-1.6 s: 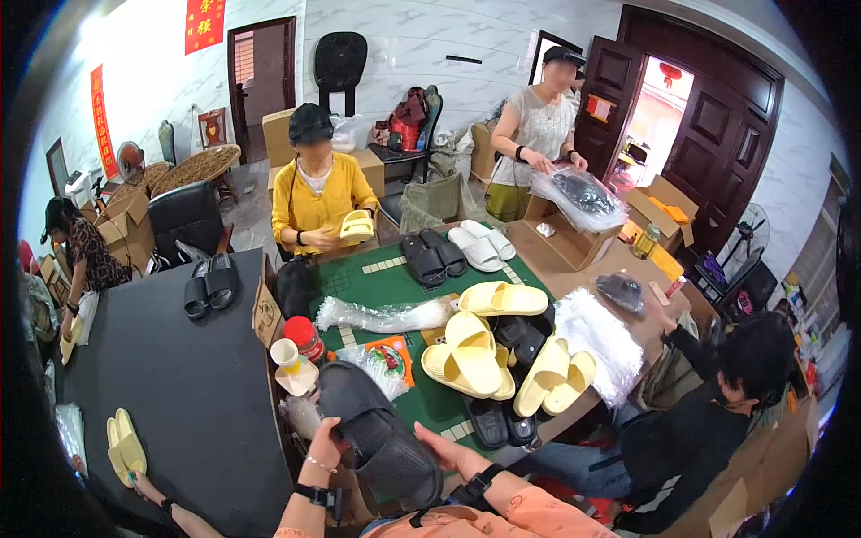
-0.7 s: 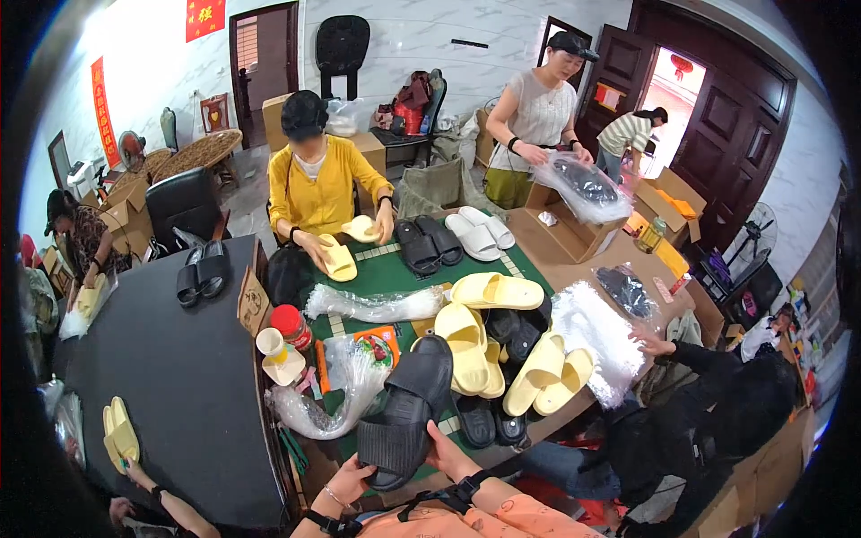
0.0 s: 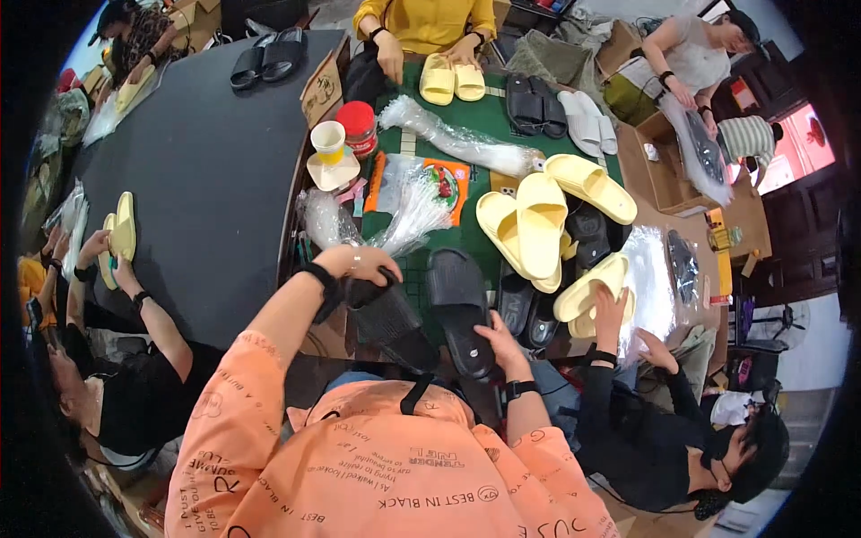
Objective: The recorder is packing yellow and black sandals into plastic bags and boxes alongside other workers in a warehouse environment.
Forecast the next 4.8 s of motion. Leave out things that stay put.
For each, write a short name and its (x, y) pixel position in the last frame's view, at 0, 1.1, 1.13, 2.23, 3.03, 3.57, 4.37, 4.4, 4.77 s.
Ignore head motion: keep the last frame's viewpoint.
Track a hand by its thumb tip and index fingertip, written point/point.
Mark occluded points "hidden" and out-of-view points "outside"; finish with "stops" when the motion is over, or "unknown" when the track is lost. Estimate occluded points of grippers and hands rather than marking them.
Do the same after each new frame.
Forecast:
black slide sandal: (390, 320) (427, 319) stops
thin clear plastic tie: hidden hidden hidden (431, 202) (552, 262) (473, 324) (421, 336) (419, 337) (424, 300)
left hand: (381, 286)/(396, 279) (367, 270)/(361, 256) (366, 270)/(360, 256) (407, 306)/(384, 253) (406, 284)/(392, 255) (418, 318)/(421, 329) (407, 325)/(400, 328) (406, 323)/(400, 327) (405, 268)/(406, 253)
right hand: (476, 327)/(477, 312) (415, 221)/(422, 228) (415, 222)/(422, 229) (443, 207)/(440, 209) (568, 260)/(565, 263) (565, 306)/(560, 306) (434, 351)/(434, 353) (434, 352)/(434, 353) (448, 340)/(448, 343)

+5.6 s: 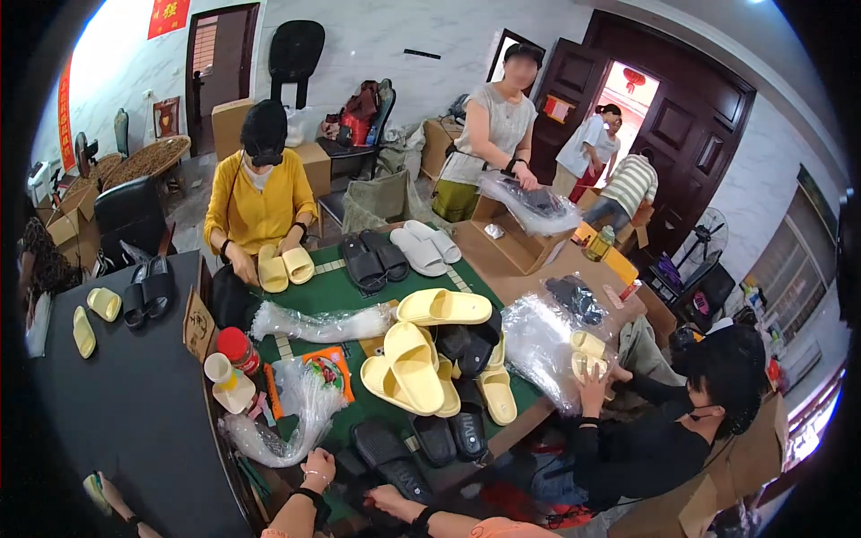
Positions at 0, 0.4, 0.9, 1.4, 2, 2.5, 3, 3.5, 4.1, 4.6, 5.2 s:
black slide sandal: (350, 477) (345, 478) (361, 502) stops
black slide sandal: (390, 459) (390, 459) (390, 459) (384, 458) (394, 455) (389, 461) (389, 459) (390, 483) stops
thin clear plastic tie: (347, 482) (340, 480) (362, 461) (368, 447) (377, 448) (370, 449) (369, 450) (345, 437) (348, 439) (354, 447) (358, 448)
left hand: (331, 456)/(328, 457) (329, 457)/(327, 461) (331, 442)/(326, 433) (350, 441)/(352, 434) (364, 438)/(368, 439) (363, 443)/(367, 445) (363, 445)/(364, 443) (347, 440)/(346, 436) (337, 442)/(341, 446) (345, 452)/(348, 452) (354, 452)/(354, 452)
right hand: (364, 494)/(366, 502) (346, 488)/(342, 489) (395, 475)/(393, 475) (387, 462)/(386, 467) (383, 469)/(381, 473) (381, 475)/(377, 470) (385, 470)/(383, 475) (352, 440)/(349, 434) (356, 438)/(356, 440) (360, 445)/(359, 447) (364, 442)/(361, 444)

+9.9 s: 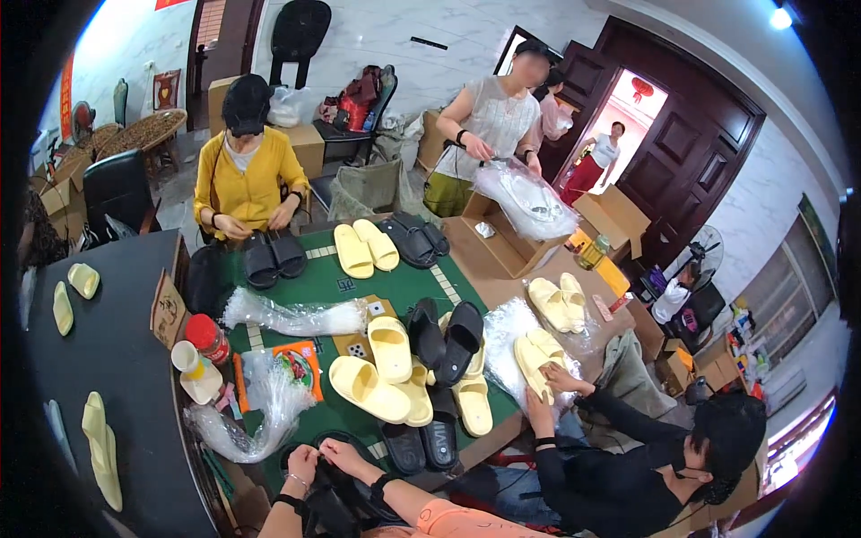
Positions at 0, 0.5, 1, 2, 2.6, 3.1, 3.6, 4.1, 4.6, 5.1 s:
black slide sandal: (323, 503) (323, 503) (323, 503) (323, 503) (323, 503) (323, 503) (312, 496) (297, 484) (433, 357) (418, 356)
black slide sandal: (358, 487) (358, 487) (358, 487) (358, 487) (358, 487) (358, 487) (358, 487) (335, 449) (476, 338) (454, 337)
thin clear plastic tie: (320, 449) (318, 452) (317, 450) (326, 451) (326, 455) (326, 452) (315, 453) (293, 428) hidden hidden
left hand: (312, 453)/(314, 456) (313, 454)/(315, 458) (312, 452)/(314, 456) (323, 453)/(325, 457) (320, 452)/(322, 457) (319, 451)/(320, 454) (299, 462)/(296, 453) (256, 474)/(259, 468) (255, 497)/(262, 494) (154, 475)/(154, 477)
right hand: (321, 448)/(324, 453) (320, 450)/(322, 457) (320, 449)/(322, 456) (329, 452)/(330, 454) (329, 450)/(330, 455) (329, 453)/(329, 454) (356, 460)/(358, 457) (340, 476)/(344, 473) (454, 341)/(470, 336) (451, 350)/(474, 341)

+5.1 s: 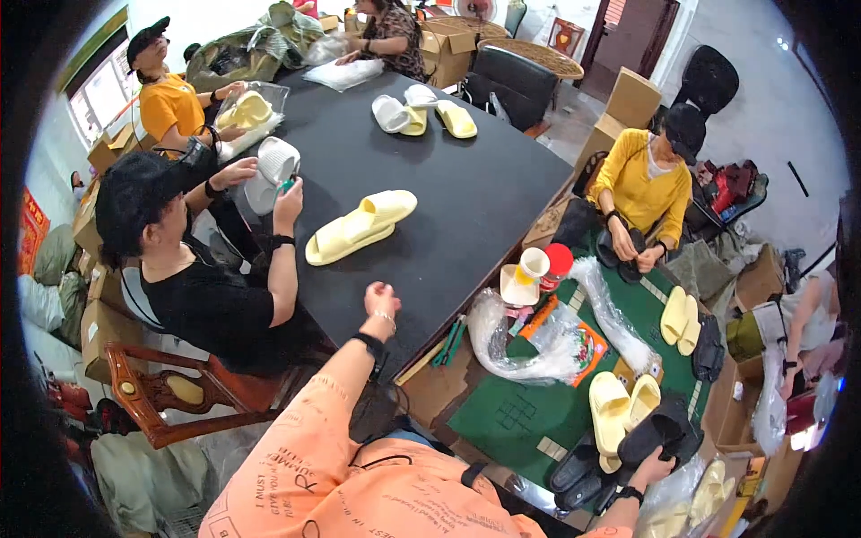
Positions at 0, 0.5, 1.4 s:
black slide sandal: (651, 430) (661, 444) (661, 444)
black slide sandal: (679, 444) (662, 472) (662, 472)
stacked pair of yellow sandals: (359, 227) (376, 230) (549, 425)
left hand: (390, 287)/(386, 287) (366, 256)/(353, 246) (531, 410)/(535, 397)
right hand: (663, 449)/(675, 458) (582, 462)/(594, 455) (561, 433)/(550, 418)

